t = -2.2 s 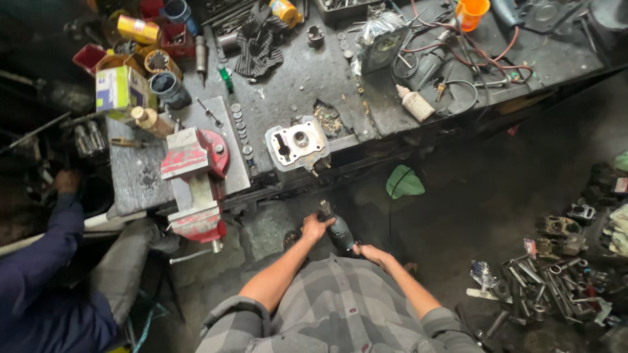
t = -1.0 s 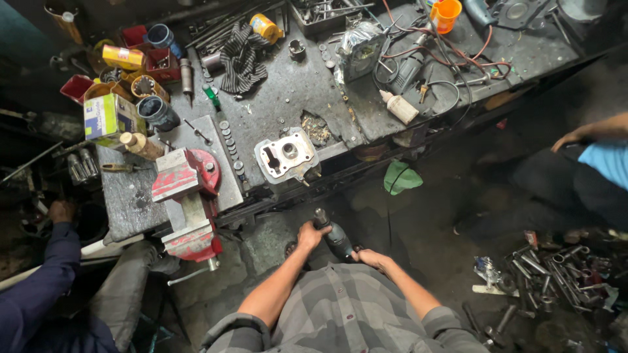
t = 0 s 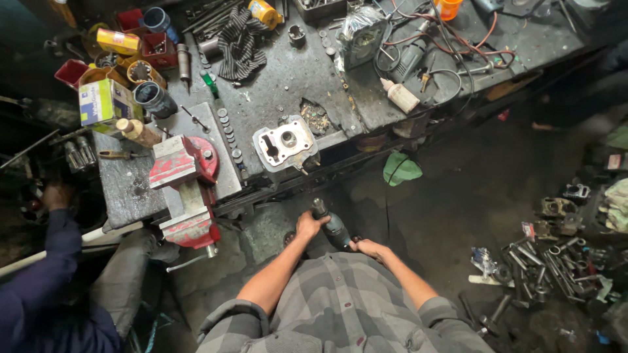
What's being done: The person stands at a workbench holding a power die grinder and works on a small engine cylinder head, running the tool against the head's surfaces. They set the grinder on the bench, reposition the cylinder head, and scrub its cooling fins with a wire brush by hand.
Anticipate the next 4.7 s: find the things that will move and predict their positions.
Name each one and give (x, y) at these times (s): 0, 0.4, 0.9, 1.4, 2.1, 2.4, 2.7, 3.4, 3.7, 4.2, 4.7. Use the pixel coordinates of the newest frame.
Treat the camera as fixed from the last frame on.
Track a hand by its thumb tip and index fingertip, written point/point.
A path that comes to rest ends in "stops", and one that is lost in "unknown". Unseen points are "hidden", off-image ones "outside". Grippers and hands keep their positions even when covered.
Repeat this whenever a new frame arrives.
grey-blue power drill (die grinder): (334, 227) (336, 229) (340, 251) (349, 245) (340, 222) (332, 212) (313, 203) (290, 181) (293, 179) (300, 188) (307, 206)
left hand: (330, 217)/(317, 210) (332, 217)/(321, 212) (335, 238)/(323, 232) (346, 233)/(331, 228) (341, 205)/(330, 193) (332, 197)/(319, 191) (313, 186)/(301, 181) (292, 170)/(279, 164) (291, 167)/(279, 162) (298, 177)/(288, 172) (303, 195)/(291, 190)
right hand: (346, 244)/(349, 251) (348, 245)/(349, 249) (347, 266)/(358, 266) (359, 260)/(366, 267) (350, 238)/(355, 245) (342, 227)/(348, 235) (324, 218)/(328, 228) (309, 199)/(298, 204) (304, 195)/(306, 205) (310, 202)/(312, 212) (314, 221)/(318, 228)

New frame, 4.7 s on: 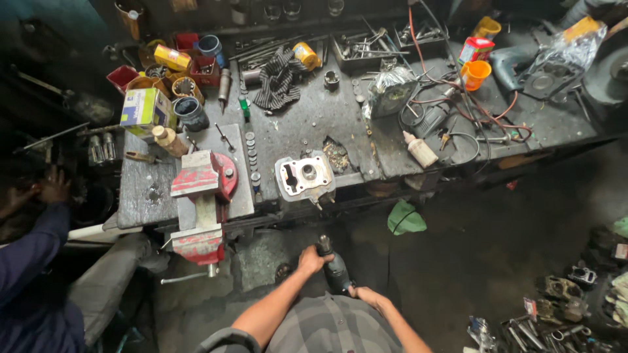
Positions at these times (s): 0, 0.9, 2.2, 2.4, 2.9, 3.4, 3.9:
grey-blue power drill (die grinder): (336, 270) (338, 272) (321, 271) (320, 272) (319, 286) (339, 297) (353, 301)
left hand: (335, 257)/(321, 247) (337, 256)/(325, 247) (324, 243)/(319, 245) (321, 245)/(319, 247) (316, 239)/(315, 248) (334, 251)/(331, 259) (356, 289)/(346, 280)
right hand: (343, 289)/(345, 296) (350, 289)/(349, 297) (331, 288)/(333, 296) (329, 289)/(332, 298) (330, 305)/(333, 312) (351, 319)/(355, 321) (362, 323)/(367, 326)

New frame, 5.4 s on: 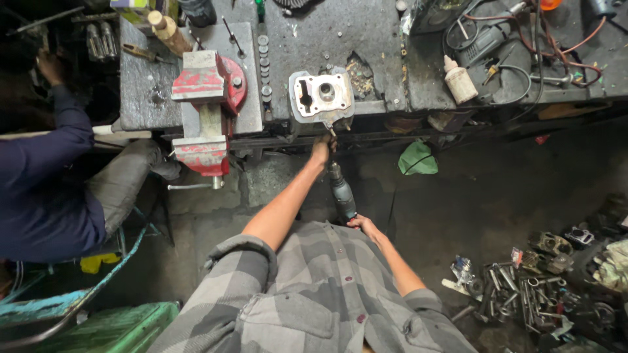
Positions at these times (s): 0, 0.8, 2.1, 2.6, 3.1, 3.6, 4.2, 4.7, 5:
grey-blue power drill (die grinder): (342, 195) (342, 186) (341, 177) (343, 174) (343, 174) (341, 170) stops
left hand: (333, 127)/(337, 136) (329, 116)/(335, 124) (328, 117)/(324, 108) (330, 116)/(327, 109) (331, 117)/(328, 111) (327, 117)/(327, 110) (318, 109)/(318, 106) stops
right hand: (344, 220)/(345, 218) (344, 212)/(345, 209) (344, 202)/(343, 200) (345, 200)/(344, 198) (345, 199)/(346, 197) (343, 195)/(346, 194) (340, 195)/(343, 193) stops

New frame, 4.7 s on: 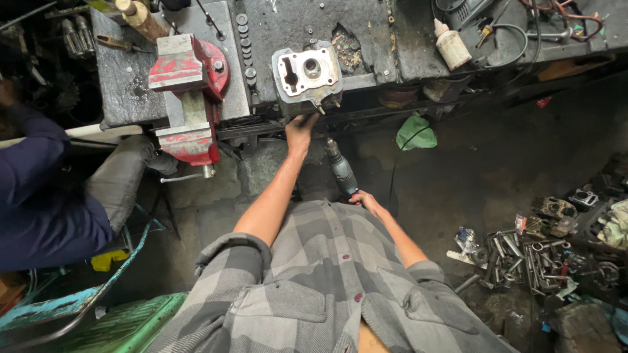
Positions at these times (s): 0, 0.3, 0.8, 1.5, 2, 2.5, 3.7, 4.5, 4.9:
grey-blue power drill (die grinder): (341, 170) (341, 169) (340, 169) (341, 171) (346, 176) (349, 180) (355, 175) stops
left hand: (316, 114)/(315, 112) (319, 115)/(317, 112) (319, 118)/(317, 112) (323, 113)/(320, 110) (324, 118)/(321, 115) (331, 124)/(328, 118) (340, 117)/(336, 111) (340, 125)/(335, 119) (346, 131)/(340, 126)
right hand: (346, 197)/(347, 195) (345, 196)/(346, 195) (344, 196)/(346, 194) (345, 197)/(348, 195) (350, 203)/(352, 201) (354, 207)/(355, 205) (359, 202)/(359, 198) (362, 204)/(362, 203) (365, 204)/(365, 203)

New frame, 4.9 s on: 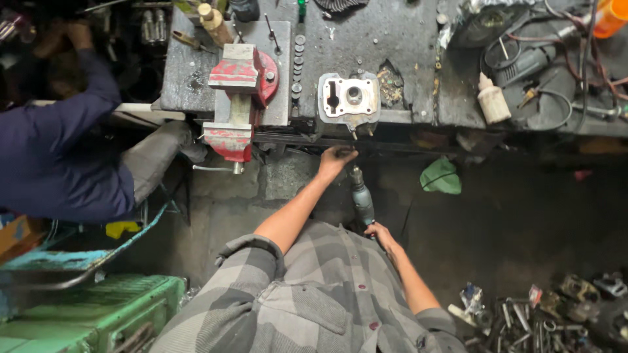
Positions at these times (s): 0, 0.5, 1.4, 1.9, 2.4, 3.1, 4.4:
grey-blue power drill (die grinder): (362, 199) (379, 202) (360, 166) (354, 155) (350, 155) (359, 183) (370, 194)
left hand: (358, 152)/(354, 146) (385, 184)/(378, 186) (367, 159)/(360, 159) (360, 152)/(356, 150) (353, 153)/(351, 154) (364, 167)/(354, 168) (377, 179)/(364, 170)
right hand: (363, 227)/(363, 226) (382, 225)/(382, 224) outside outside outside (337, 33)/(328, 11) (371, 87)/(378, 60)

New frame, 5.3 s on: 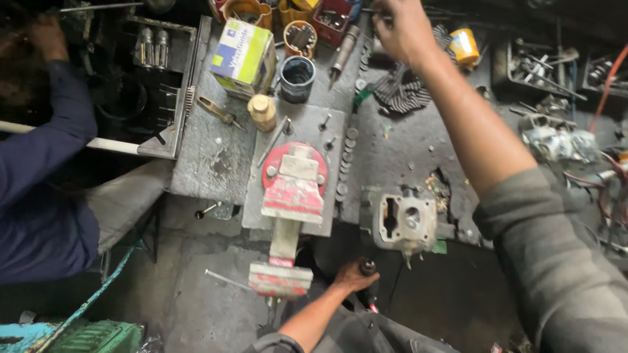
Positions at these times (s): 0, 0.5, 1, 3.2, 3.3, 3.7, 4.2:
grey-blue power drill (die grinder): (368, 281) (365, 267) (366, 265) (354, 267) stops
left hand: (378, 276)/(369, 262) (373, 264)/(369, 254) (375, 263)/(374, 252) (365, 265)/(361, 260) stops

